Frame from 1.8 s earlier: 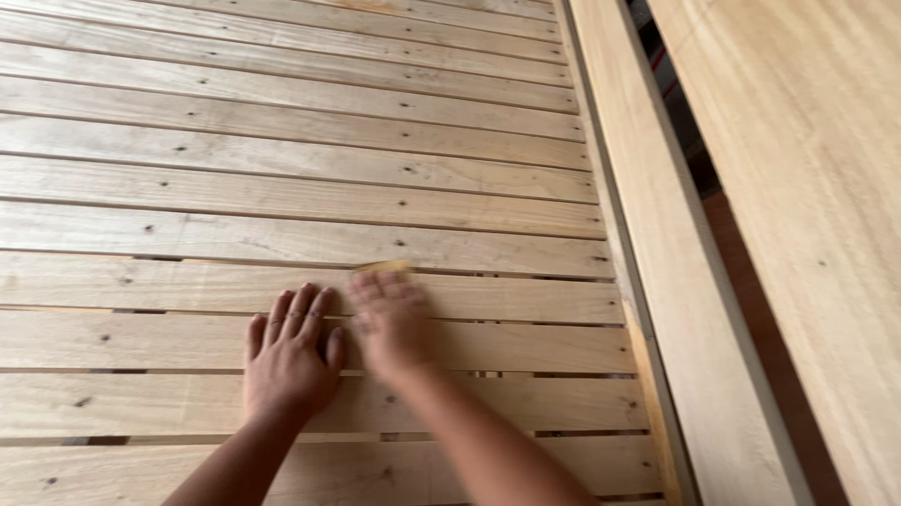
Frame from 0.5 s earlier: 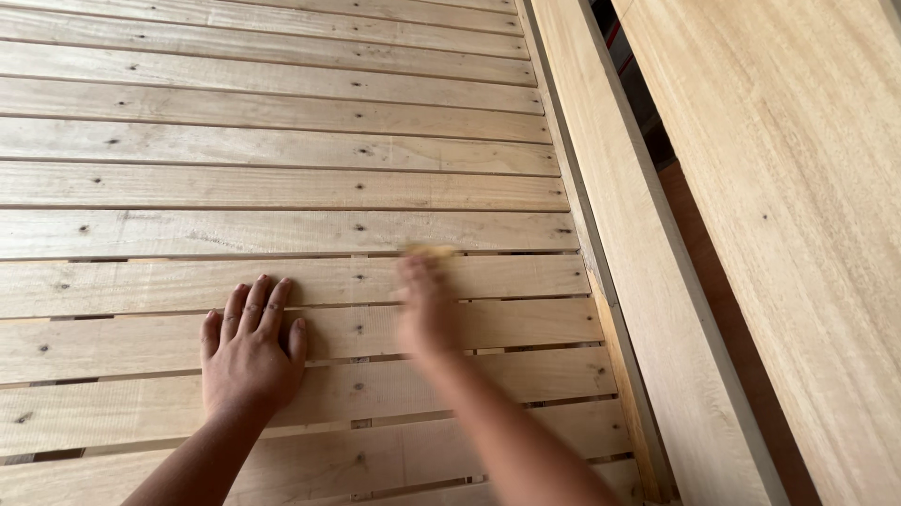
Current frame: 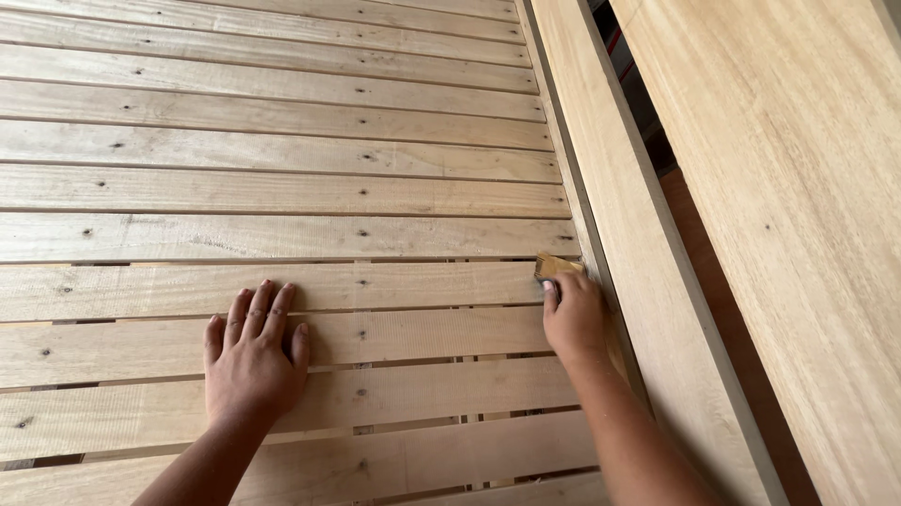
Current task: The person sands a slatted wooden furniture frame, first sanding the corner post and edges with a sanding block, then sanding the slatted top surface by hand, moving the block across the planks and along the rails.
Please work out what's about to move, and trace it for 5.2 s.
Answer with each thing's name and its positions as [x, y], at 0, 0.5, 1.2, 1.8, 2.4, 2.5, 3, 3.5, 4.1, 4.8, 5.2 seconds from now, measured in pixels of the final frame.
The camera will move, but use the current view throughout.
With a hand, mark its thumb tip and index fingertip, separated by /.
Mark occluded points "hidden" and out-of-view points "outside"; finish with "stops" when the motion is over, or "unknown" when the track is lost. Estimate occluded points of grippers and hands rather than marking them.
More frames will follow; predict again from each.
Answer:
folded yellow sandpaper: [558, 270] [376, 277] [369, 284] [361, 288] [529, 260] [532, 262] [224, 291] [492, 270] [442, 270] [259, 254] [512, 235]
left hand: [301, 326]/[283, 282] [305, 329]/[286, 286] [332, 332]/[295, 279] [366, 318]/[371, 299] [539, 301]/[557, 280] [539, 299]/[555, 283] [239, 331]/[258, 290] [509, 310]/[526, 295] [459, 311]/[476, 283] [271, 278]/[302, 234] [535, 259]/[550, 243]
right hand: [541, 277]/[550, 271] [346, 300]/[354, 304] [357, 317]/[367, 319] [506, 304]/[539, 274] [544, 332]/[587, 294] [544, 333]/[584, 299] [532, 320]/[572, 293] [535, 313]/[587, 291] [538, 313]/[589, 293] [517, 316]/[567, 291] [519, 322]/[568, 299]

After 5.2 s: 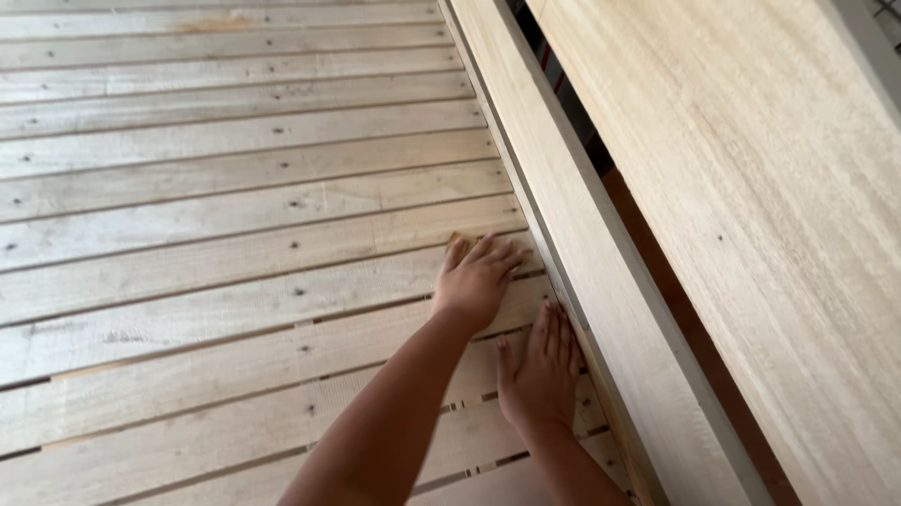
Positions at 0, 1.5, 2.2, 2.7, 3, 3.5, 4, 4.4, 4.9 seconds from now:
folded yellow sandpaper: [479, 247] [345, 298] [337, 285] [247, 298] [247, 295] [248, 291] [315, 264] [489, 254] [238, 306]
left hand: [507, 269]/[520, 248] [368, 324]/[385, 299] [370, 299]/[371, 269] [295, 304]/[298, 268] [283, 290]/[278, 262] [291, 282]/[283, 256] [351, 259]/[351, 237] [527, 271]/[538, 241] [278, 324]/[293, 291]
right hand: [501, 338]/[549, 304] [502, 324]/[524, 285] [494, 330]/[523, 292] [492, 336]/[523, 299] [538, 360]/[524, 339] [589, 494]/[578, 494] [578, 478]/[576, 464] [522, 416]/[530, 395] [507, 287]/[538, 247]

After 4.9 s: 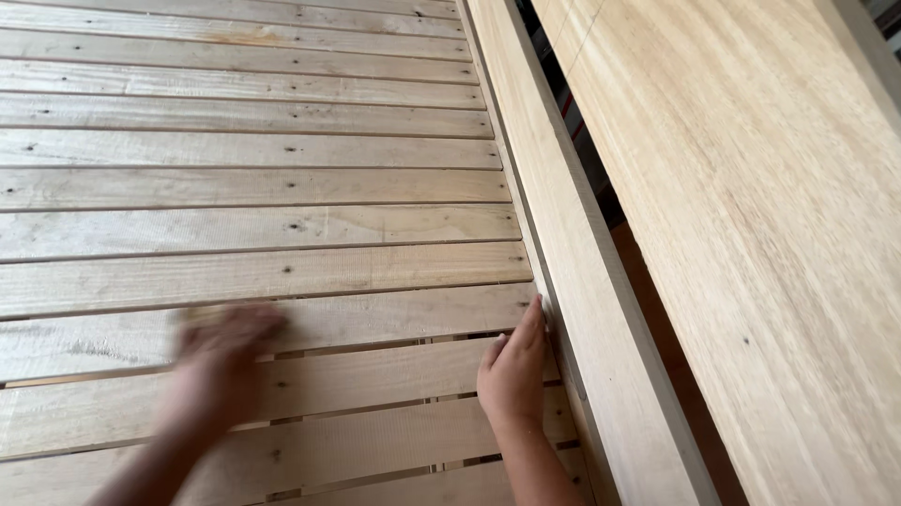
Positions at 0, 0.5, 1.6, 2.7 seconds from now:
folded yellow sandpaper: [222, 320] [390, 298] [157, 311] [232, 342]
left hand: [260, 344]/[282, 311] [420, 331]/[440, 312] [212, 343]/[237, 297] [216, 345]/[219, 357]
right hand: [504, 333]/[541, 296] [513, 341]/[549, 292] [499, 320]/[531, 296] [440, 318]/[477, 278]

